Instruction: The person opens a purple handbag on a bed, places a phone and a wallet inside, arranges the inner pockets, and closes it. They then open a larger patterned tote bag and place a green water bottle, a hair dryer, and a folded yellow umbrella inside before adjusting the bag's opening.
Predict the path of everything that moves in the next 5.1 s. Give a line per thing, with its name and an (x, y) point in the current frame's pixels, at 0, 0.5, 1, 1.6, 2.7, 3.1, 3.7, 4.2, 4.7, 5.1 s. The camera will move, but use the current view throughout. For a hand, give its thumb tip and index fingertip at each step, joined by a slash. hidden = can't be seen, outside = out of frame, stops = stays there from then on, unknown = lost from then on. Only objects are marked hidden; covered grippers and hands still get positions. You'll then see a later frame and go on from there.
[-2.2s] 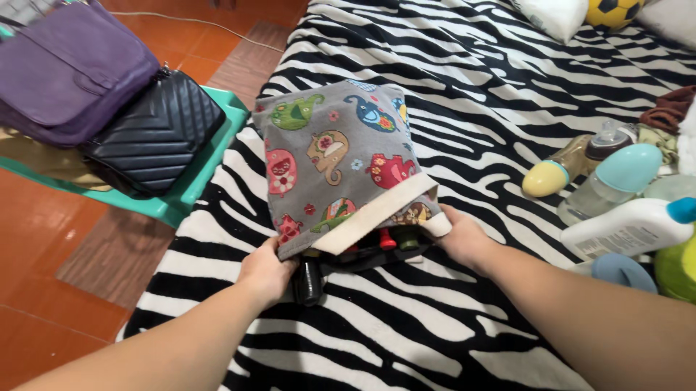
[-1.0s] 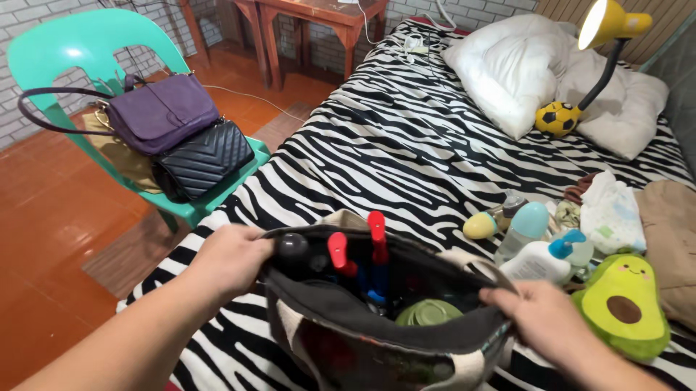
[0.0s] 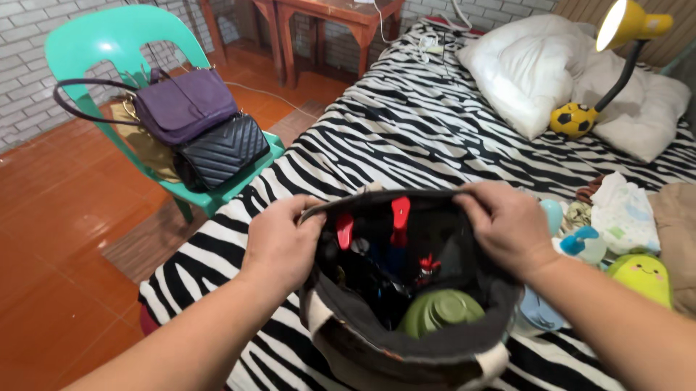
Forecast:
grey elephant-print tote bag: (405, 291) (396, 298) (382, 301) (403, 297) (406, 293) (410, 296) (392, 301) (380, 303) (390, 288) (386, 299)
red and blue action figure: (383, 239) (379, 241) (351, 257) (388, 242) (388, 242) (388, 242) (388, 242) (388, 242) (388, 242) hidden
left hand: (323, 217)/(323, 214) (333, 215)/(346, 226) (337, 192)/(337, 201) (357, 200)/(352, 212) (354, 187)/(347, 193) (351, 196)/(343, 198) (353, 192)/(354, 187) (312, 207)/(325, 203) (302, 164)/(313, 160) (418, 243)/(408, 236)
right hand: (457, 202)/(460, 197) (406, 240)/(397, 212) (369, 242)/(353, 220) (425, 232)/(395, 243) (460, 246)/(452, 247) (424, 237)/(411, 223) (358, 249)/(360, 250) (354, 252)/(340, 244) (501, 249)/(505, 255) (498, 266)/(492, 282)

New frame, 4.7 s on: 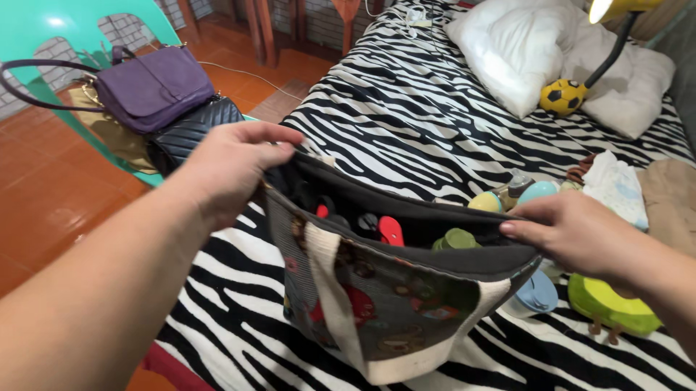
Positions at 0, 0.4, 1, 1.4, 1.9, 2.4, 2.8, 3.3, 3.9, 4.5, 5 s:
grey elephant-print tote bag: (386, 277) (382, 288) (385, 297) (384, 294) (391, 298) (397, 291) (382, 293) (399, 295) (394, 288) (395, 286) (416, 293)
left hand: (289, 152)/(301, 146) (415, 232)/(404, 224) (490, 230)/(476, 250) (474, 237)/(465, 250) (462, 248)/(438, 256) (361, 227)/(351, 225) (348, 217)/(332, 214) (301, 233)/(286, 228) (294, 224)/(267, 263) (308, 242)/(302, 254) (377, 130)/(401, 167)
right hand: (497, 233)/(500, 239) (494, 250)/(488, 267) (484, 277)/(472, 264) (481, 270)/(485, 264) (497, 288)/(499, 277) (502, 279)/(516, 274) (364, 250)/(370, 226) (415, 260)/(421, 247) (440, 216)/(436, 240) (441, 264)/(438, 261) (519, 148)/(465, 114)

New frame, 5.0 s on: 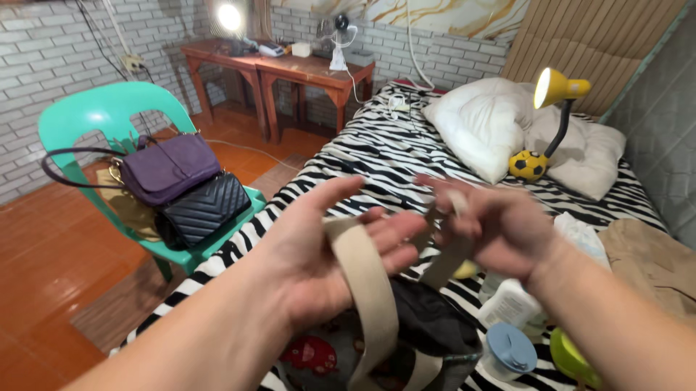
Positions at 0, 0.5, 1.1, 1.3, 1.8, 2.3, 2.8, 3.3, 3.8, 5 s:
grey elephant-print tote bag: (386, 342) (366, 308) (359, 291) (361, 285) (343, 298) (350, 312) (334, 292) (316, 252) (315, 171) (304, 197)
left hand: (347, 197)/(369, 227) outside/(360, 37) outside (315, 156)/(315, 162) (351, 270)/(347, 271) (340, 263)/(328, 254) (341, 270)/(321, 258) (351, 218)/(351, 224) (351, 167)/(345, 168) (327, 223)/(334, 230)
right hand: (463, 210)/(420, 183) (368, 229)/(389, 170) (406, 167)/(408, 191) (386, 193)/(387, 210) (323, 290)/(305, 260) (393, 270)/(383, 261) (322, 307)/(317, 289) (387, 331)/(367, 337) (351, 284)/(313, 300) (367, 222)/(354, 230)

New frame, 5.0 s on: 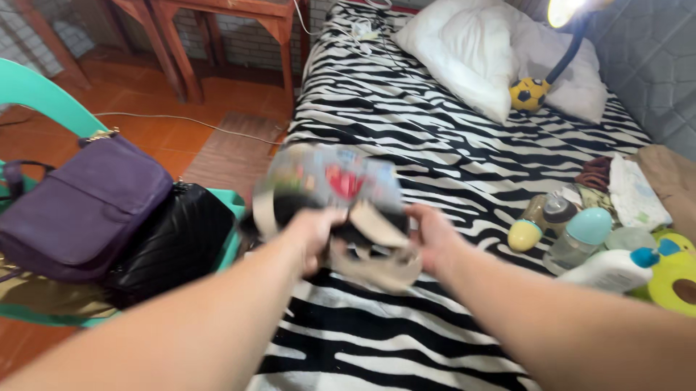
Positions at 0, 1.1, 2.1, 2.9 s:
grey elephant-print tote bag: (332, 201) (330, 230) (369, 269) hidden
left hand: (346, 215)/(353, 219) (370, 307)/(349, 278) (626, 268)/(573, 216) (629, 227)/(590, 232)
right hand: (403, 207)/(383, 217) (391, 307)/(397, 280) (604, 283)/(592, 256) (677, 286)/(658, 285)

